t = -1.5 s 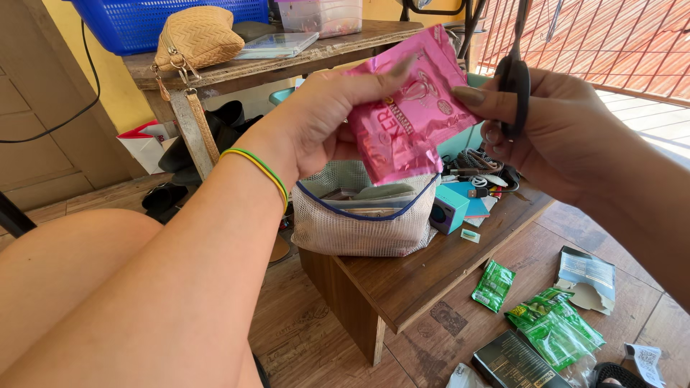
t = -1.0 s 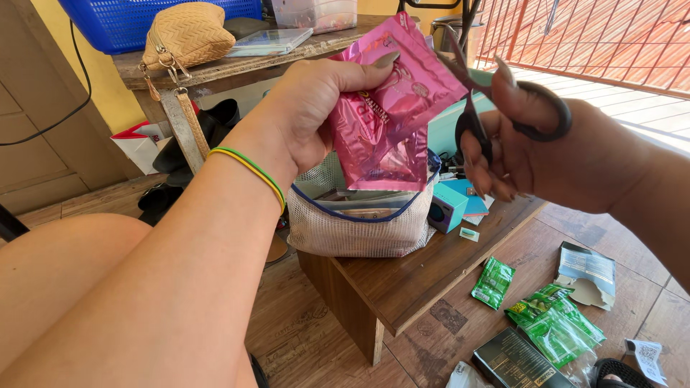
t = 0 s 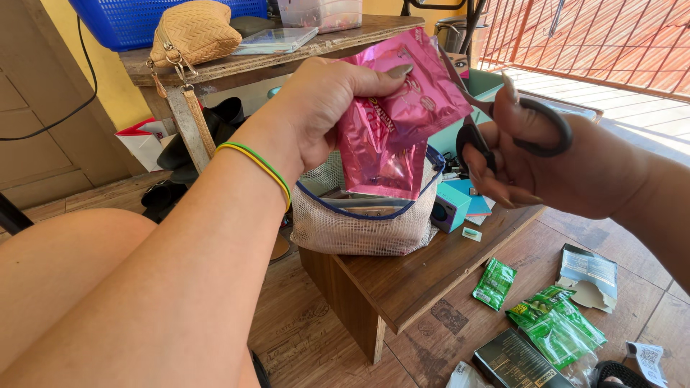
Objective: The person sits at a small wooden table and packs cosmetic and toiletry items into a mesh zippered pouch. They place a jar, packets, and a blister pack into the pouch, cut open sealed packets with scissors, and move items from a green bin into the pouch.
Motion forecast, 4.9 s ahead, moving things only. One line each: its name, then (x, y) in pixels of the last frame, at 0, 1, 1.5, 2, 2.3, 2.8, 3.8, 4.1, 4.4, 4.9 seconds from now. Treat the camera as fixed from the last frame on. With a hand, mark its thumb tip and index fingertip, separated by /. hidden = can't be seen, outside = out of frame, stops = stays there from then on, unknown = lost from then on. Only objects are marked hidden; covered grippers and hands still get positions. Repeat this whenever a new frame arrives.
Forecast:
pink foil sachets: (397, 113) (401, 124) (398, 116) (395, 112) (398, 119) (404, 125) (418, 149) (419, 134) (431, 124) (435, 118)
black-handled scissors: (487, 112) (486, 127) (483, 124) (479, 134) (483, 134) (486, 142) (492, 142) (495, 112) (485, 96) (488, 100)
left hand: (401, 76)/(402, 82) (411, 94)/(410, 95) (404, 83)/(402, 87) (397, 80)/(394, 87) (405, 86)/(402, 92) (414, 92)/(415, 97) (433, 115)/(434, 110) (428, 101)/(426, 102) (430, 99)/(408, 58) (420, 99)/(419, 99)
right hand: (510, 89)/(480, 181) (503, 107)/(480, 180) (507, 94)/(479, 188) (495, 126)/(486, 184) (499, 116)/(483, 182) (493, 123)/(481, 178) (493, 116)/(484, 183) (500, 99)/(478, 148) (470, 110)/(451, 130) (465, 116)/(458, 125)

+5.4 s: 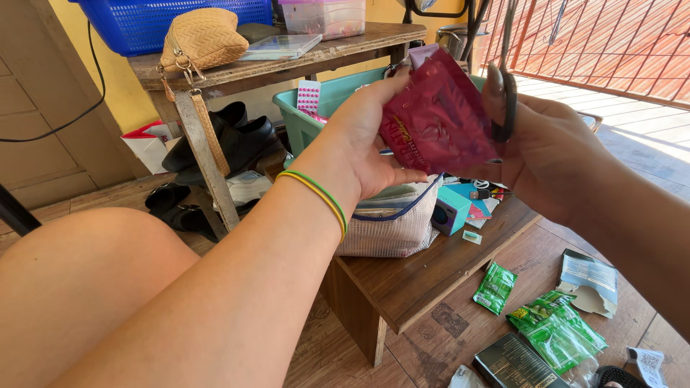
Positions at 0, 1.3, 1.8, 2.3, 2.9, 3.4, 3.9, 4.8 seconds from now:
pink foil sachets: (437, 119) (376, 135) (384, 154) (394, 157) (394, 159) (390, 154) (396, 158) (409, 166)
black-handled scissors: (505, 81) (506, 144) (510, 153) (513, 155) (510, 162) (504, 158) (504, 159) (500, 174)
left hand: (398, 75)/(414, 95) (383, 123)/(401, 76) (393, 139)/(417, 92) (403, 144)/(425, 94) (409, 146)/(431, 92) (406, 151)/(429, 96) (410, 148)/(433, 94) (423, 163)/(449, 106)
right hand: (486, 94)/(461, 105) (551, 124)/(535, 208) (529, 138)/(511, 166) (550, 133)/(501, 190) (533, 136)/(535, 205) (548, 123)/(504, 227) (529, 100)/(469, 192) (522, 151)/(521, 223)

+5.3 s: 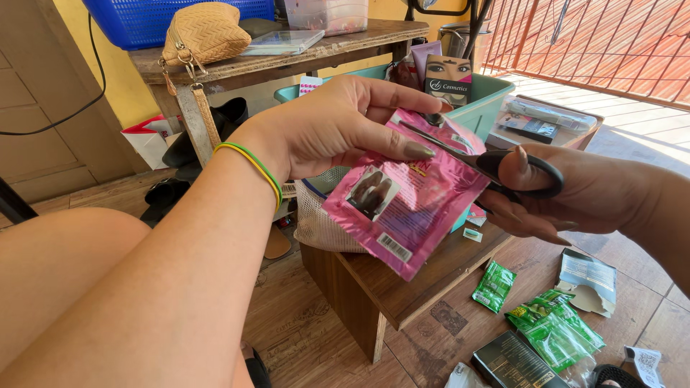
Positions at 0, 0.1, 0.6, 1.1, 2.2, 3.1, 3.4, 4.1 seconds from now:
pink foil sachets: (412, 189) (418, 197) (411, 186) (417, 149) (431, 122) (403, 101) (462, 122) (509, 152)
black-handled scissors: (487, 167) (487, 164) (499, 171) (572, 71) (490, 102) (504, 120) (529, 120) (551, 137)
left hand: (418, 152)/(445, 108) (423, 156)/(452, 114) (415, 152)/(439, 108) (421, 104)/(424, 79) (423, 87)/(416, 103) (400, 89)/(362, 92) (452, 103)/(405, 110) (445, 111)/(420, 94)
right hand: (512, 154)/(514, 214) (515, 146)/(522, 220) (543, 163)/(529, 222) (517, 120)/(518, 99) (450, 113)/(443, 114) (497, 118)/(475, 121) (513, 120)/(505, 118) (519, 139)/(520, 139)

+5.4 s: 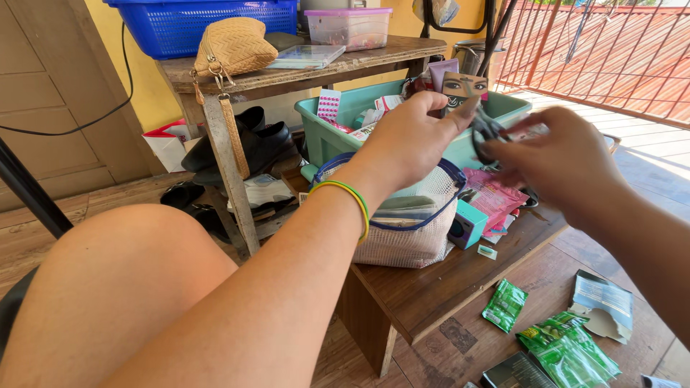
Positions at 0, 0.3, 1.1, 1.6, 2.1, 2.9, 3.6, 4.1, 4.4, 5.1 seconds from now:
black-handled scissors: (487, 135) (538, 226) (450, 276) stops
long yellow and white carton: (362, 131) hidden hidden hidden (368, 83) (581, 112) (545, 144) (547, 218) (532, 225) (503, 224)
left hand: (473, 108)/(445, 109) (451, 99)/(438, 106) (429, 122)/(422, 118) (345, 80)/(339, 75) (346, 87)/(341, 82) (562, 171)/(562, 157) (548, 166)/(540, 174) (501, 145)/(481, 130) (504, 163)/(489, 139) (358, 61)/(335, 48)
right hand: (492, 150)/(512, 138) (543, 238)/(539, 225) (479, 231)/(476, 214) (368, 139)/(354, 129) (372, 111)/(387, 101) outside/(548, 8) (544, 75)/(517, 69) (583, 182)/(592, 202) (561, 188)/(551, 213) (390, 111)/(382, 102)

